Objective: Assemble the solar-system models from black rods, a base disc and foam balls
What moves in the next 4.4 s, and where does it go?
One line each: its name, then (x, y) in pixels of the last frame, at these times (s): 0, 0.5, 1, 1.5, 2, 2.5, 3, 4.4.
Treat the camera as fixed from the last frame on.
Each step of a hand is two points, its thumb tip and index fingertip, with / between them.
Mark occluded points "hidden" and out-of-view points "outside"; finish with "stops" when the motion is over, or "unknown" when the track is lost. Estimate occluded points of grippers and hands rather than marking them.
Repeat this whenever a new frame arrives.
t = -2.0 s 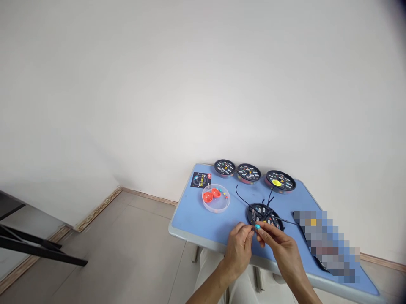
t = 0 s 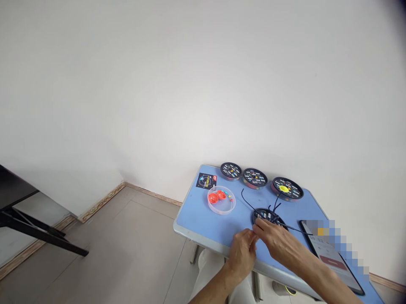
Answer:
black base disc with rods: (270, 220) (270, 220) (270, 220) (270, 220) (270, 220) (271, 226) (277, 232) (275, 233)
small orange foam ball: hidden hidden hidden hidden hidden (289, 225) (314, 251) (279, 227)
left hand: (251, 241)/(262, 245) (251, 238)/(261, 246) (254, 237)/(262, 235) (250, 241)/(258, 231) (248, 235)/(257, 231) (246, 226)/(261, 227) (257, 234)/(267, 237) (240, 226)/(239, 213)
right hand: (274, 235)/(260, 241) (270, 231)/(263, 240) (248, 213)/(254, 223) (217, 209)/(217, 204) (220, 204)/(224, 203) (287, 224)/(288, 233) (318, 250)/(305, 244) (277, 224)/(275, 232)

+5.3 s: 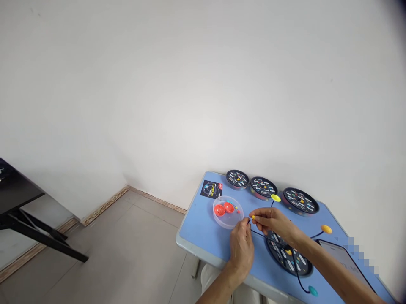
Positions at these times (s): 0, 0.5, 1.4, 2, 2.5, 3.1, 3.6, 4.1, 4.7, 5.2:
left hand: (246, 225)/(251, 218) (247, 224)/(255, 226) (247, 226)/(256, 232) (246, 229)/(255, 237) (246, 230)/(255, 235) (248, 229)/(252, 222) (248, 231)/(251, 222) (248, 228)/(251, 221) (269, 239)/(274, 229) (294, 226)/(292, 214)
right hand: (252, 219)/(251, 222) (249, 221)/(248, 223) (252, 221)/(247, 226) (264, 227)/(253, 231) (263, 226)/(248, 225) (235, 209)/(230, 214) (228, 202)/(228, 204) (238, 190)/(237, 192) (309, 215)/(301, 214) (309, 218)/(301, 216)

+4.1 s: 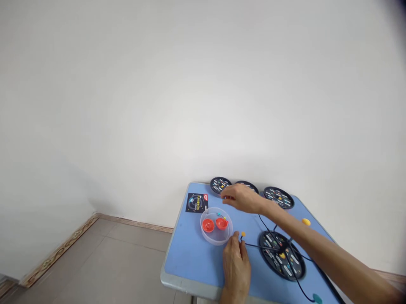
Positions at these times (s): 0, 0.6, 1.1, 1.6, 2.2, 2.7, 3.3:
small light-blue foam ball: hidden (296, 219) (297, 220) (288, 221) (286, 222) (287, 223) (281, 223)
left hand: (239, 241)/(241, 232) (262, 251)/(265, 238) (281, 230)/(277, 217) (277, 227)/(283, 226) (275, 226)/(285, 231) (274, 228)/(286, 232) (273, 229)/(282, 231)
right hand: (224, 201)/(224, 204) (292, 217)/(285, 216) (292, 219)/(284, 218) (286, 222)/(278, 218) (285, 223)/(278, 220) (284, 222)/(277, 226) (281, 222)/(280, 231)

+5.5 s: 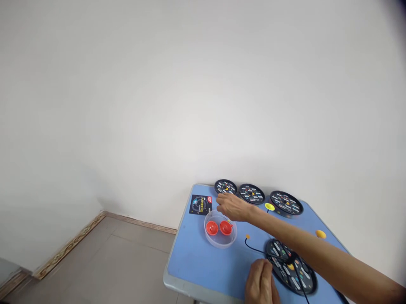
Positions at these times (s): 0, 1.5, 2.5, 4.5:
small blue-green foam ball: hidden (375, 283) (348, 276) hidden
right hand: (223, 211)/(225, 217) (371, 280)/(350, 272) (343, 272)/(327, 268) (347, 275)/(348, 296)

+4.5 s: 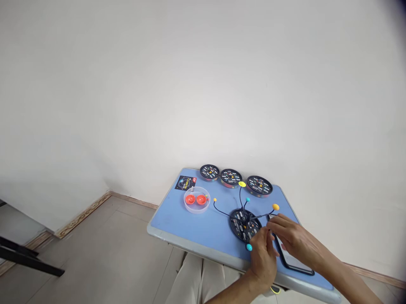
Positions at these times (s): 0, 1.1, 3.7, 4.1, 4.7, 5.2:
tiny reddish foam ball: hidden hidden hidden (226, 179) (254, 200) (251, 197)
right hand: (276, 228)/(273, 241) (274, 228)/(272, 238) (203, 193)/(201, 198) (227, 182)/(227, 187) (254, 201)/(253, 203) (250, 198)/(250, 200)

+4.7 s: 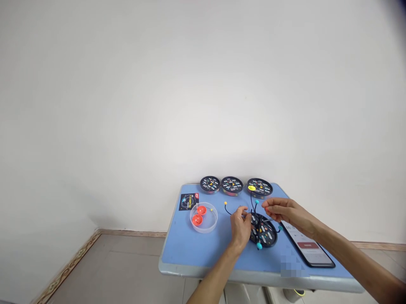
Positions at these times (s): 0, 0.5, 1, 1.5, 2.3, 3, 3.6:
tiny reddish foam ball: (264, 205) (260, 203) (254, 199) (251, 200) (251, 208) hidden hidden
left hand: (251, 212)/(250, 209) (253, 211)/(254, 211) (254, 211)/(256, 210) (254, 213)/(258, 213) (254, 211)/(258, 213) (254, 209)/(259, 216) (253, 211)/(255, 220)
right hand: (265, 207)/(264, 209) (260, 204)/(260, 206) (255, 200)/(254, 207) (250, 201)/(251, 204) (252, 207)/(252, 212) (252, 205)/(255, 215) (252, 208)/(255, 216)

